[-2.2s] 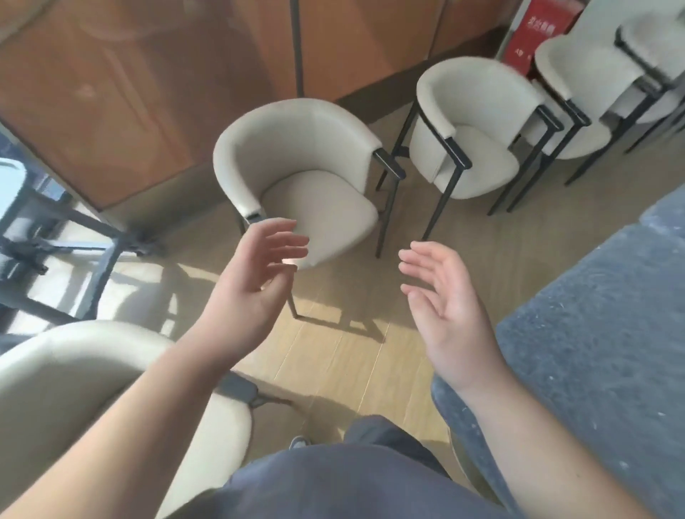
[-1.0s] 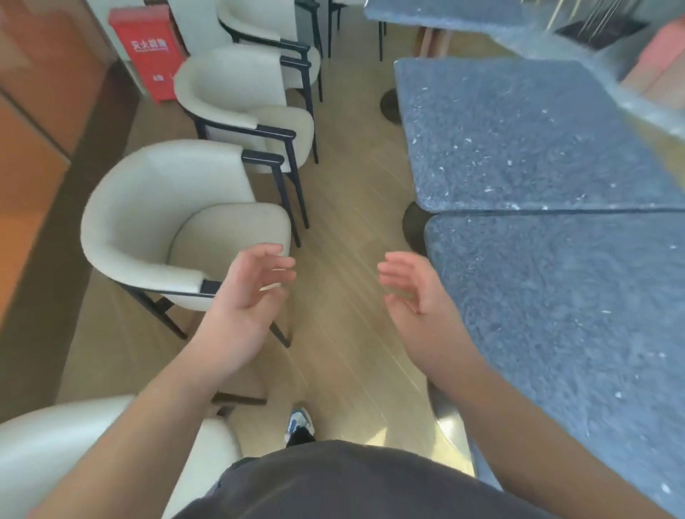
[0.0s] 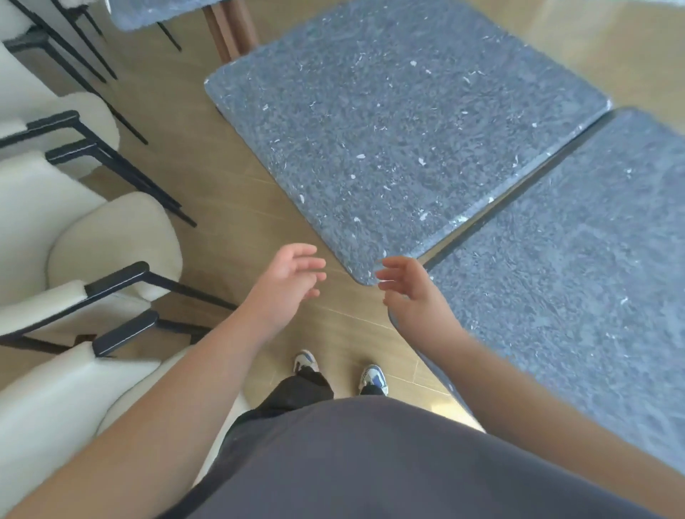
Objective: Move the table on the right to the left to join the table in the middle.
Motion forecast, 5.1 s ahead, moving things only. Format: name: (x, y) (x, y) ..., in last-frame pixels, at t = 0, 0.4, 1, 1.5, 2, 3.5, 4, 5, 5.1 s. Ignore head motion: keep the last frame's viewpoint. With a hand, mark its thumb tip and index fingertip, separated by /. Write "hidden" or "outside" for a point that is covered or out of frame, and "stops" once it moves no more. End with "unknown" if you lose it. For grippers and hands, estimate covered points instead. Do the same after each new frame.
dark gray speckled square table: (583, 273) (583, 273) (583, 273) (643, 323) (611, 316) (656, 339) (656, 339) (650, 359) (651, 357)
left hand: (305, 276)/(314, 252) (342, 269)/(351, 263) (400, 314)/(396, 317) (421, 309)/(423, 320) (419, 309)/(420, 322) (395, 307)/(400, 317) (356, 302)/(365, 306) (426, 306)/(427, 320) (426, 306)/(428, 321)
right hand: (392, 294)/(382, 267) (415, 321)/(421, 310) (450, 374)/(432, 380) (475, 367)/(457, 366) (471, 362)/(458, 365) (446, 362)/(439, 364) (415, 374)/(412, 364) (511, 401)/(496, 395) (511, 405)/(504, 400)

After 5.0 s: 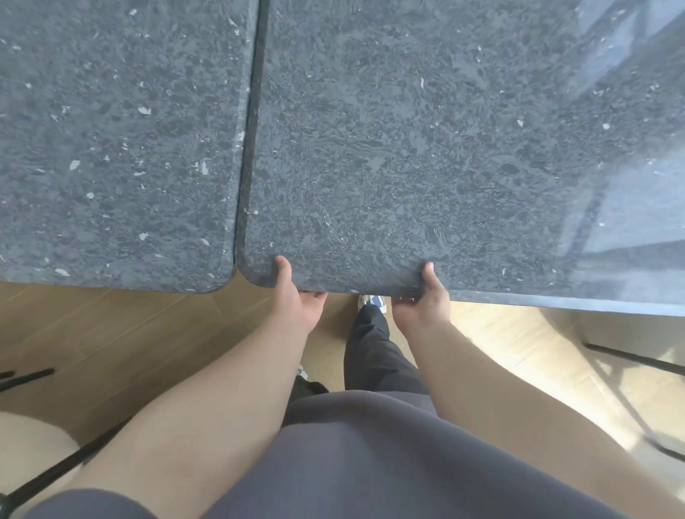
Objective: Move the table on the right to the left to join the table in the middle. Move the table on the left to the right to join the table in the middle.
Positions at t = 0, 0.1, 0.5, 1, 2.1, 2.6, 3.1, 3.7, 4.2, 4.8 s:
left hand: (286, 252)/(305, 258) (286, 252)/(306, 259) (288, 252)/(309, 261) (289, 267)/(310, 275) (288, 278)/(308, 284) (271, 310)/(285, 314) (282, 296)/(305, 288) outside outside outside
right hand: (418, 259)/(407, 263) (420, 262)/(413, 262) (421, 270)/(409, 274) (419, 286)/(406, 289) (420, 291)/(413, 285) (423, 329)/(418, 316) (520, 366)/(510, 335) outside outside outside

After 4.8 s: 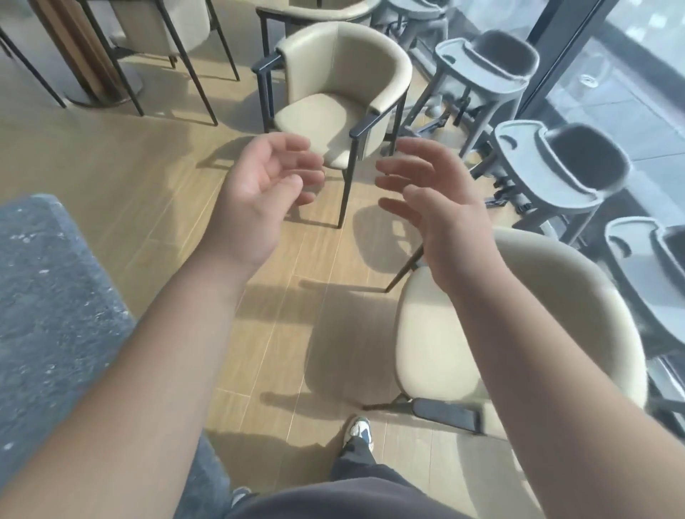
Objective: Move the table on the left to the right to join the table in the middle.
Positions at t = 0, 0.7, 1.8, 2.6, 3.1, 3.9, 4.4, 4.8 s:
dark gray speckled square table: (48, 348) (48, 348) (48, 348) (48, 348) (48, 348) (48, 348) outside outside
left hand: (293, 182)/(306, 151) (129, 36)/(135, 14) outside outside outside outside outside outside
right hand: (409, 198)/(397, 152) (225, 34)/(208, 10) outside outside outside outside outside outside

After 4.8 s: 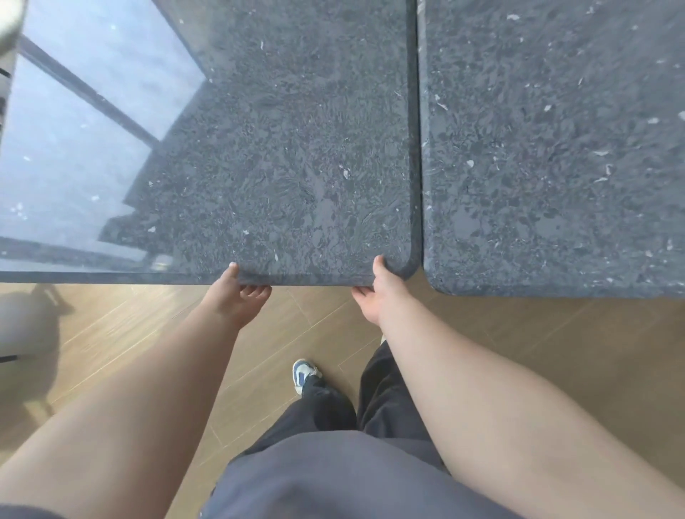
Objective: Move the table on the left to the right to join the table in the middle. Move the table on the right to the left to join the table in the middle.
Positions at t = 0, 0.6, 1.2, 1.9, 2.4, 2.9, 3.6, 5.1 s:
dark gray speckled square table: (230, 118) (219, 112) (225, 108) (230, 115) (220, 108) (202, 97) stops
left hand: (240, 260)/(255, 272) (223, 250)/(237, 252) (227, 251)/(237, 257) (227, 259)/(240, 267) (222, 262)/(237, 265) (156, 301)/(177, 295) (182, 230)/(189, 228) outside
right hand: (374, 252)/(368, 268) (374, 252)/(369, 257) (374, 253)/(370, 260) (375, 265)/(369, 269) (375, 267)/(369, 270) (342, 310)/(345, 295) (343, 310)/(346, 293) outside

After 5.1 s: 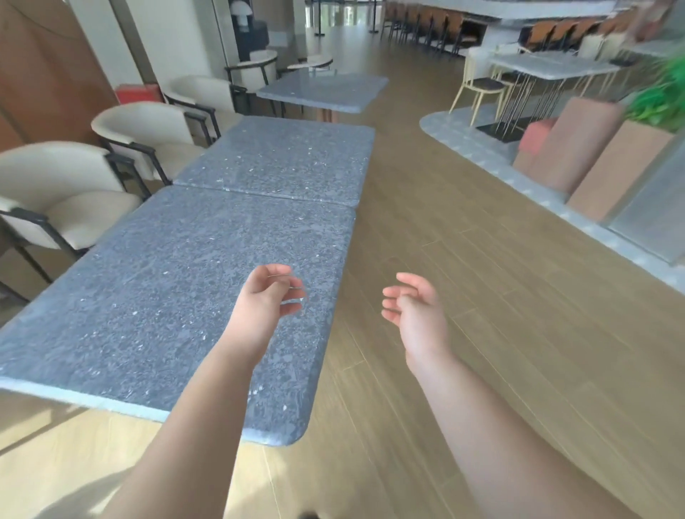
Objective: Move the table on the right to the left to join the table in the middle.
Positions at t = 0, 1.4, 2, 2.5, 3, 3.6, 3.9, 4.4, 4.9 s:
left hand: (283, 283)/(289, 273) (243, 234)/(248, 225) (234, 237)/(240, 226) outside outside outside outside outside outside
right hand: (408, 305)/(397, 278) (355, 267)/(349, 246) (350, 274)/(344, 253) (144, 286)/(133, 266) (107, 244)/(97, 228) (78, 214)/(70, 199) outside outside outside

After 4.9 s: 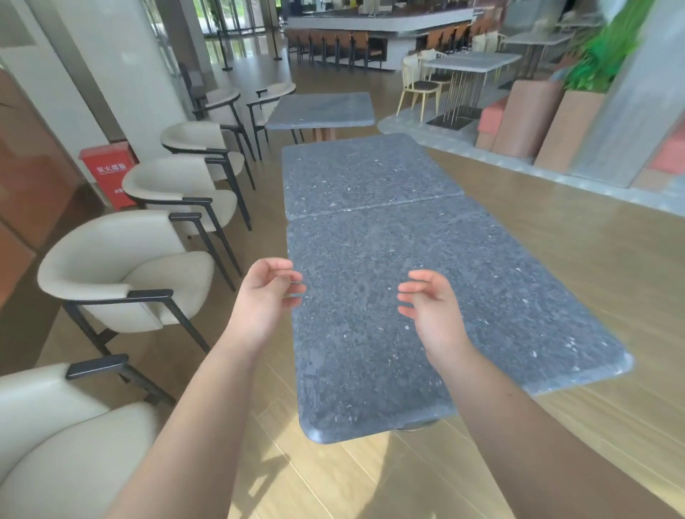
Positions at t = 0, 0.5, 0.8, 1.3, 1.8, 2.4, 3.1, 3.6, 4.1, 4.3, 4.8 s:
left hand: (283, 278)/(291, 269) (626, 271)/(646, 261) outside outside outside (593, 115)/(592, 111) (492, 96)/(493, 91) (446, 90)/(445, 85) (393, 98)/(391, 96) (386, 108)/(384, 107) (367, 119)/(368, 121)
right hand: (418, 298)/(410, 276) outside outside outside outside (636, 110)/(631, 101) (521, 92)/(516, 86) (465, 85)/(459, 81) (412, 89)/(406, 88) (398, 100)/(393, 100) (369, 117)/(369, 122)

